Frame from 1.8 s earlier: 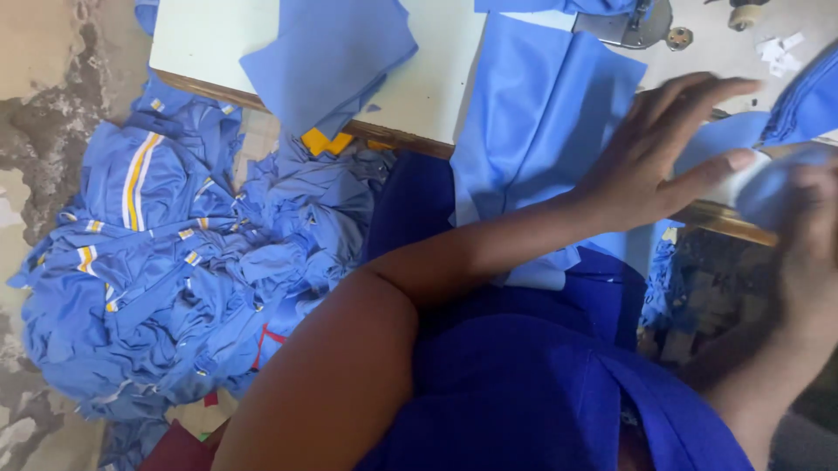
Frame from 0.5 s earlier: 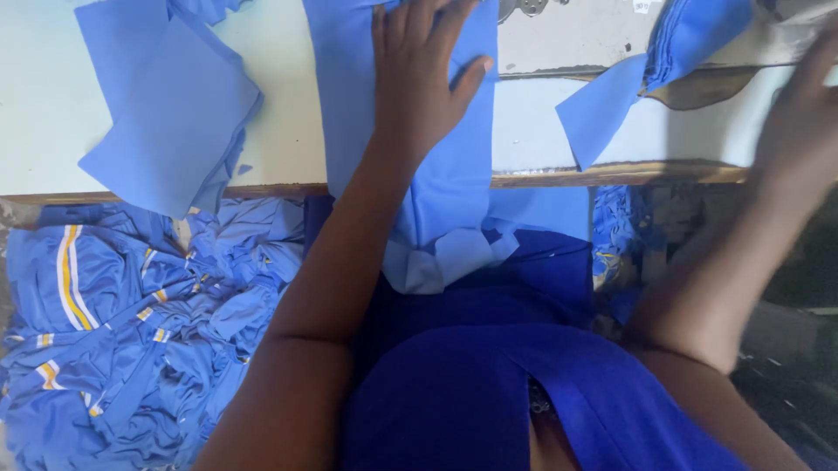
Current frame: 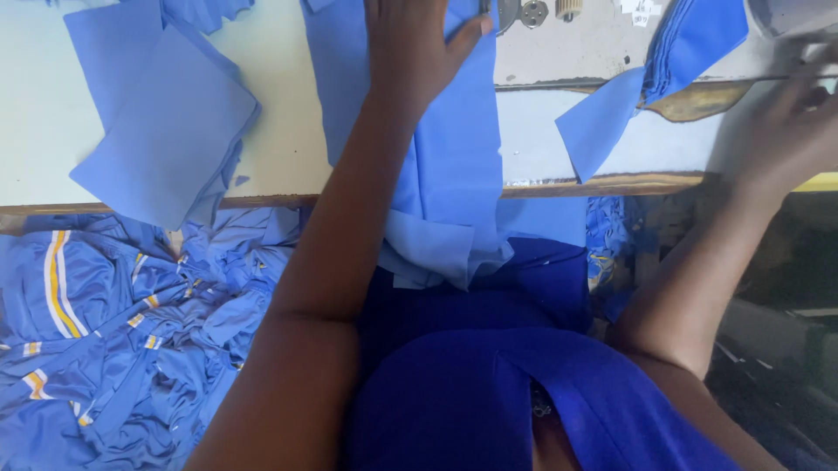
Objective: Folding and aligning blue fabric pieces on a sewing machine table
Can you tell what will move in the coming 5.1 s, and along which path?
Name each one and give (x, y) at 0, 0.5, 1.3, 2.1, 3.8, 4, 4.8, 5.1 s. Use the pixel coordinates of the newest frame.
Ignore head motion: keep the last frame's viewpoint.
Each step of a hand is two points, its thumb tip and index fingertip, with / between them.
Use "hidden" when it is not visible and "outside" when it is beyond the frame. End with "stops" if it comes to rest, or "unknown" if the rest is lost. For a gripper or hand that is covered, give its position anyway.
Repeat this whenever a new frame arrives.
long blue fabric panel: hidden hidden (401, 120) (413, 138) (437, 102) (432, 101) (406, 98) (399, 98)
small blue fabric piece: (597, 124) (597, 124) (597, 124) (597, 124) (597, 124) (588, 139) (506, 262) (471, 182)
small white label: hidden hidden (501, 150) (492, 135) hidden hidden hidden hidden
right hand: (811, 65)/(823, 70) (745, 5)/outside (520, 139)/(515, 141) (484, 215)/(484, 179) (515, 102)/(506, 51) (584, 150)/(593, 124) (518, 222)/(523, 200) (511, 147)/(511, 144)

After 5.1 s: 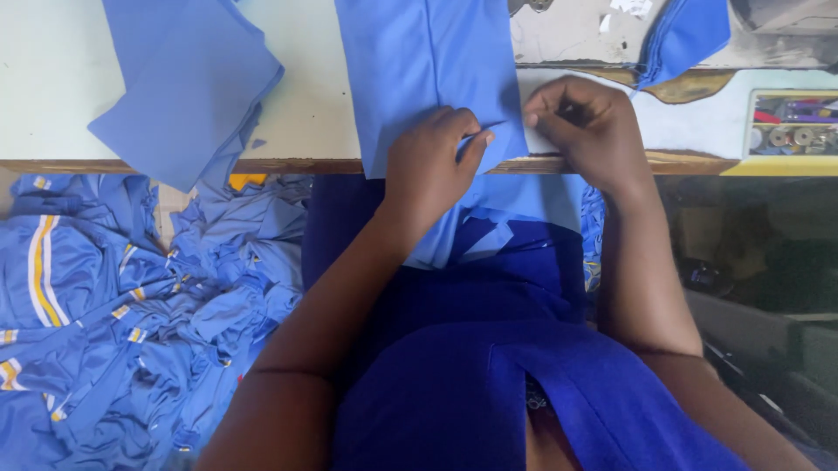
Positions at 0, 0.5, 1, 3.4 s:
long blue fabric panel: (429, 59) (426, 59) (430, 56) outside
small blue fabric piece: (495, 137) (492, 112) (500, 107) hidden
left hand: (487, 137)/(474, 140) (479, 118)/(467, 125) (514, 133)/(511, 109) unknown
right hand: (527, 117)/(528, 112) (503, 90)/(511, 80) (515, 74)/(516, 71) (532, 115)/(526, 85)

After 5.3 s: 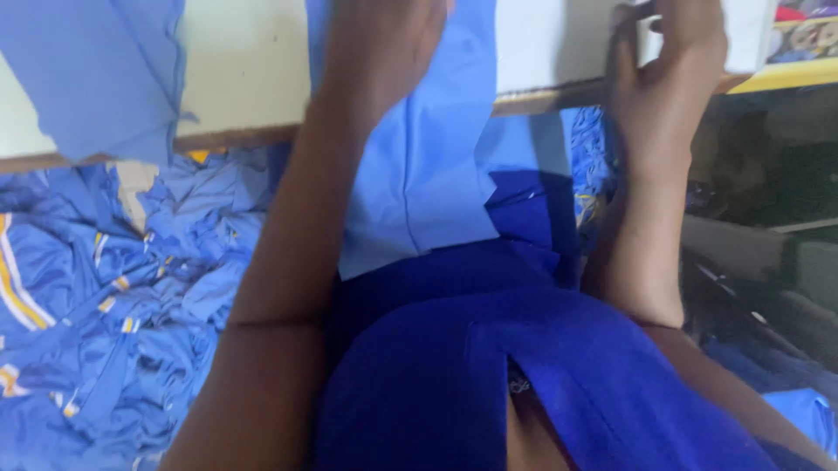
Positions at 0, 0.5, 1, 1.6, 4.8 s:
long blue fabric panel: (419, 111) (413, 91) (414, 89) (399, 78) (408, 64)
small blue fabric piece: hidden hidden hidden (551, 51) outside
left hand: (452, 49)/outside (475, 67)/outside (472, 68)/(476, 4) (581, 60)/(515, 79) outside
right hand: (621, 21)/(634, 7) outside unknown

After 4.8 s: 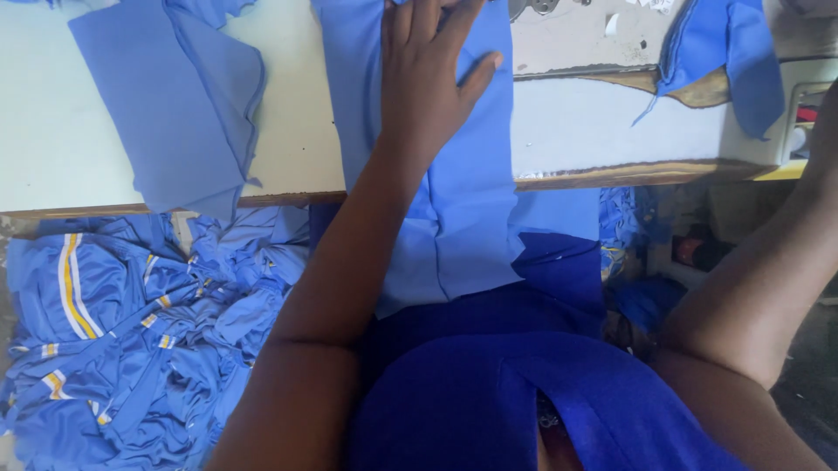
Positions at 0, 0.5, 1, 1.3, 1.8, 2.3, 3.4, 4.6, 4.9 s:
long blue fabric panel: (439, 144) (432, 145) (424, 140) (419, 137) (404, 130) (404, 130) (401, 126) (408, 127) (419, 132)
small white label: hidden hidden hidden hidden (550, 117) (507, 159) (483, 157) (483, 156) (490, 152)

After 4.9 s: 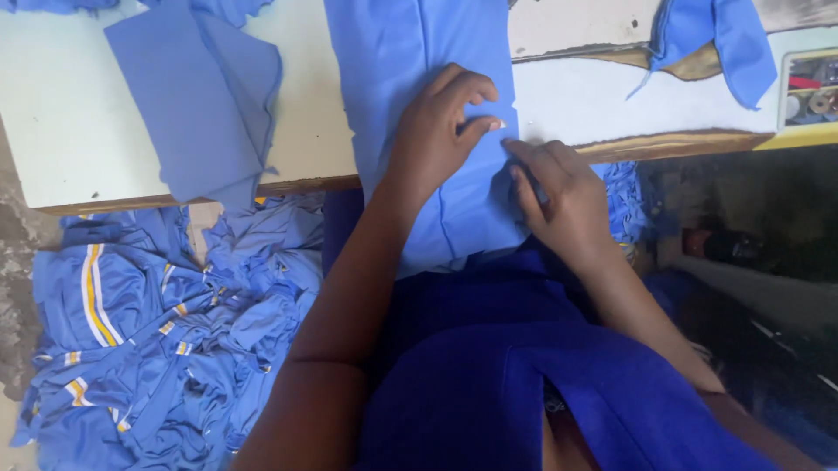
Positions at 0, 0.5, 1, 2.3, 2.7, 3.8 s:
long blue fabric panel: (432, 98) (434, 96) (432, 94) hidden (423, 61) (427, 80)
small blue fabric piece: (745, 55) (745, 55) (745, 55) (753, 34) (689, 103) (501, 120)
small white label: (499, 124) (500, 106) (506, 103) hidden hidden hidden
left hand: (494, 121)/(490, 106) (492, 104)/(483, 92) (496, 101)/(485, 82) unknown
right hand: (516, 169)/(505, 143) (507, 150)/(505, 106) (515, 149)/(509, 104) (738, 88)/(738, 54) (685, 161)/(678, 163) (515, 65)/(514, 67)

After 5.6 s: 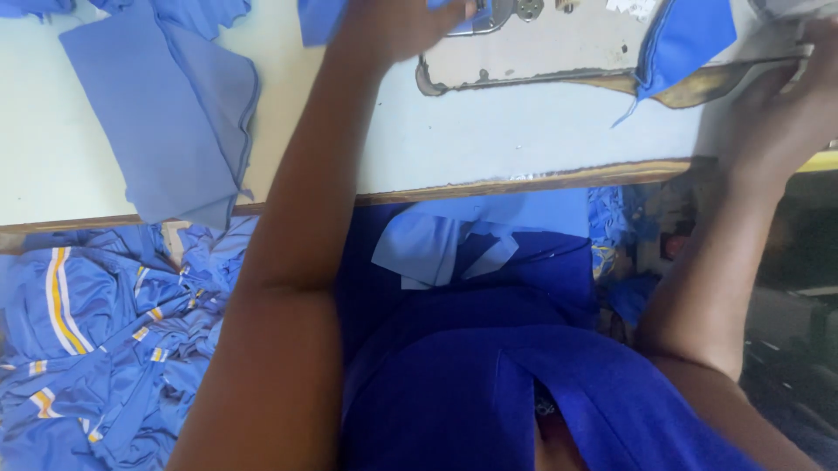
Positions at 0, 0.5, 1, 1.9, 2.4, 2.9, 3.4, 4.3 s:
long blue fabric panel: (327, 20) (342, 15) (362, 8) stops
long blue fabric panel: (164, 118) (164, 118) (278, 136) (545, 180) (443, 191) (430, 190) (401, 168) (405, 161)
small blue fabric piece: hidden hidden hidden hidden hidden (679, 63) (663, 100) (568, 156)

